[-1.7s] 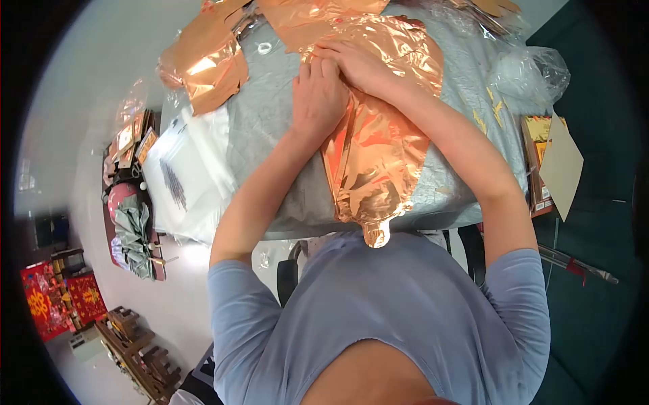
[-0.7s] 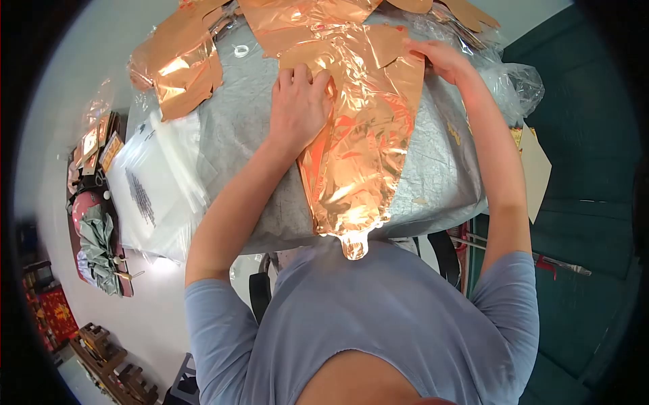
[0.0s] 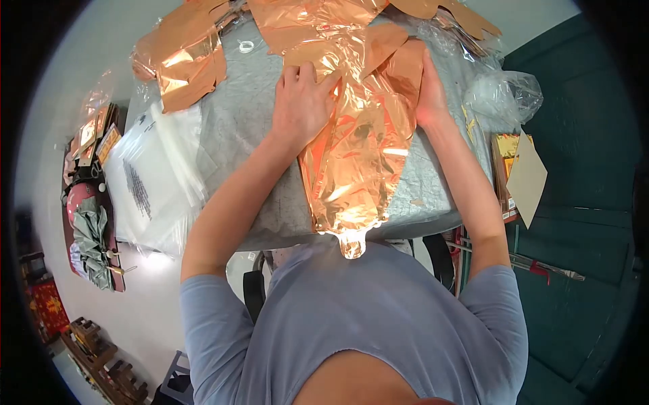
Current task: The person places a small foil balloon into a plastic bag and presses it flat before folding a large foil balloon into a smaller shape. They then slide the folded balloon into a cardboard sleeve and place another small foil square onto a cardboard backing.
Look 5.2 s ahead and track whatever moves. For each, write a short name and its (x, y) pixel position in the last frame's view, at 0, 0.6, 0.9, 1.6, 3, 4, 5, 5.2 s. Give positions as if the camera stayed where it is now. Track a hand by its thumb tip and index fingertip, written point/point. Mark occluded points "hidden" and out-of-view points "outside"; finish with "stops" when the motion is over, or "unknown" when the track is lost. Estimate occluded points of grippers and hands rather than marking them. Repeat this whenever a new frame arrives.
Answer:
large copper foil balloon: (351, 109) (348, 107) (347, 109) (342, 109) (341, 128) (338, 100) (336, 110) (337, 109)
left hand: (325, 97)/(340, 73) (325, 97)/(339, 73) (325, 94)/(325, 77) (319, 89)/(315, 73) (328, 84)/(325, 71) (336, 107)/(321, 69) stops
right hand: (424, 49)/(394, 48) (390, 71)/(371, 50) (357, 58)/(354, 42) (361, 103)/(373, 75) (603, 263)/(585, 266) (343, 67)/(359, 45) (333, 76)/(350, 50) (334, 75)/(350, 48)

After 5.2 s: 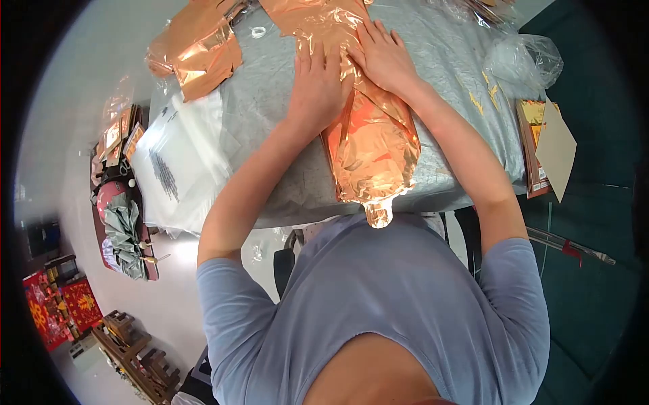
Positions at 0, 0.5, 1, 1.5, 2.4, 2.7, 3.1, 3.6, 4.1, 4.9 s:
left hand: (352, 75)/(336, 44) (350, 63)/(347, 38) (353, 63)/(347, 40) (371, 61)/(371, 35) (366, 61)/(367, 31) (365, 61)/(368, 31) unknown
right hand: (348, 49)/(361, 22) (400, 30)/(389, 24) (388, 135)/(394, 90) (376, 148)/(389, 98) (386, 138)/(394, 96) (426, 104)/(412, 84) (388, 137)/(390, 89) (397, 96)/(384, 69) (412, 112)/(397, 81) (403, 123)/(391, 90)

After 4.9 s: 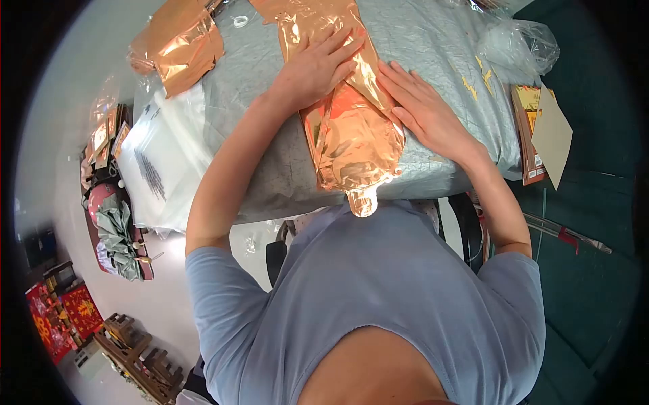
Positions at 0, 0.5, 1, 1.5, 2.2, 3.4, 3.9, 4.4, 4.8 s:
large copper foil balloon: (339, 79) (337, 78) (328, 78) (330, 77) (330, 67) (319, 28) stops
FALL printed cardboard backing card: (552, 137) (552, 137) (552, 137) (552, 137) (552, 137) (556, 123) (426, 64) (340, 84) (340, 85)
left hand: (353, 67)/(361, 39) (350, 64)/(357, 38) (348, 62)/(359, 36) (347, 63)/(357, 35) (354, 71)/(351, 35) (351, 69)/(353, 32) (282, 1)/outside (346, 92)/(349, 52) (356, 106)/(371, 71)
right hand: (393, 108)/(380, 74) (380, 126)/(372, 79) (385, 162)/(386, 106) (381, 165)/(381, 112) (372, 83)/(366, 46) (561, 154)/(560, 140) (491, 18)/(477, 5) (380, 41)/(377, 20) (385, 61)/(372, 37)

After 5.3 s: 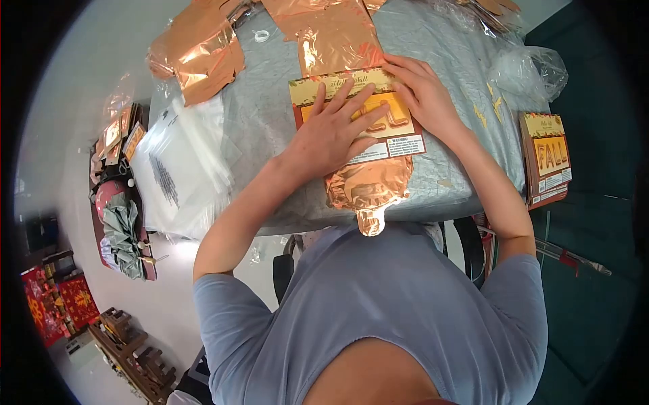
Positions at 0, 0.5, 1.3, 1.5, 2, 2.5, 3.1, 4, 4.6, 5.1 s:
large copper foil balloon: (345, 63) (345, 63) (344, 64) (342, 63) (339, 63) (351, 120) (367, 139) (370, 135) (365, 138) (372, 142)
FALL printed cardboard backing card: (357, 116) (356, 119) (355, 118) (354, 119) (353, 119) (353, 124) (354, 126) stops
left hand: (372, 140)/(386, 108) (371, 144)/(385, 112) (369, 145)/(386, 112) (368, 144)/(385, 112) (370, 144)/(385, 113) (368, 148)/(372, 117) (344, 135)/(348, 112) (336, 132)/(348, 96) (348, 62)/(343, 59) (361, 77)/(340, 72)
right hand: (397, 84)/(386, 64) (397, 91)/(386, 68) (373, 50)/(378, 42) (371, 49)/(374, 46) (364, 44)/(364, 39) (389, 93)/(384, 82) (402, 114)/(384, 98) (400, 115)/(384, 103) unknown

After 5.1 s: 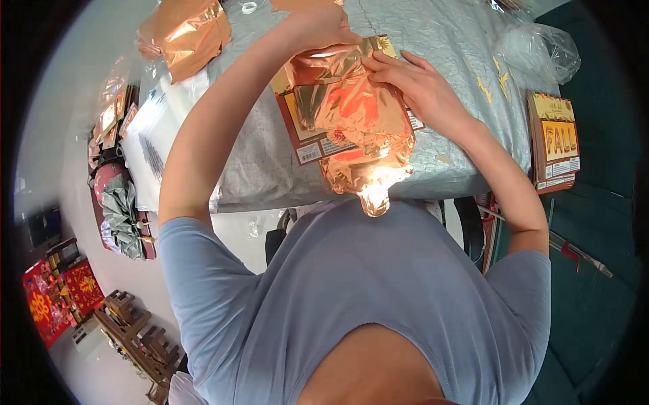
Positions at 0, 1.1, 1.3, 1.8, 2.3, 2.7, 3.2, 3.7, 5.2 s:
large copper foil balloon: (357, 109) (360, 94) (380, 109) (361, 104) (361, 101) (359, 100) (356, 100) (356, 103) (353, 72)
FALL printed cardboard backing card: (347, 99) (344, 93) (372, 113) (360, 122) (357, 121) (357, 122) (357, 122) (417, 22) (354, 145)
left hand: (354, 44)/(332, 40) (285, 57)/(287, 58) (304, 116)/(303, 110) (372, 202)/(395, 161) (375, 172)/(391, 127) (377, 172)/(389, 126) (378, 173)/(389, 124) (377, 172)/(388, 125) (287, 93)/(284, 68)
right hand: (390, 87)/(379, 77) (386, 46)/(397, 58) (382, 53)/(389, 53) (323, 80)/(325, 72) (318, 85)/(320, 76) (384, 45)/(395, 41) (395, 79)/(409, 78) outside (391, 98)/(393, 90)

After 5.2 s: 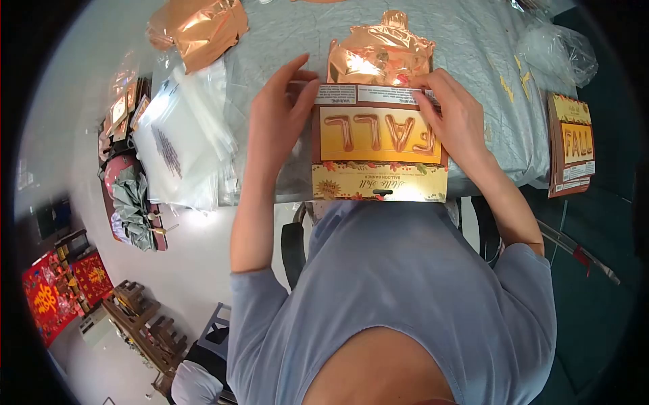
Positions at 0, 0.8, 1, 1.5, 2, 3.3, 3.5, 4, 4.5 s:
large copper foil balloon: (379, 65) (389, 63) (389, 62) (390, 62) (392, 59) (391, 60) (389, 60) (388, 56) (388, 48)
left hand: (311, 84)/(307, 58) (343, 57)/(348, 37) (343, 57)/(351, 41) (348, 58)/(352, 49) (350, 60)/(354, 49) (389, 142)/(405, 106) (392, 143)/(403, 106) (392, 139)/(406, 104) (390, 136)/(405, 101)
right hand: (418, 94)/(420, 85) (419, 97)/(410, 79) (419, 97)/(411, 78) (420, 98)/(408, 81) (424, 104)/(402, 84) (440, 58)/(445, 46) (425, 53)/(431, 42) (419, 50)/(422, 43) (420, 51)/(423, 52)

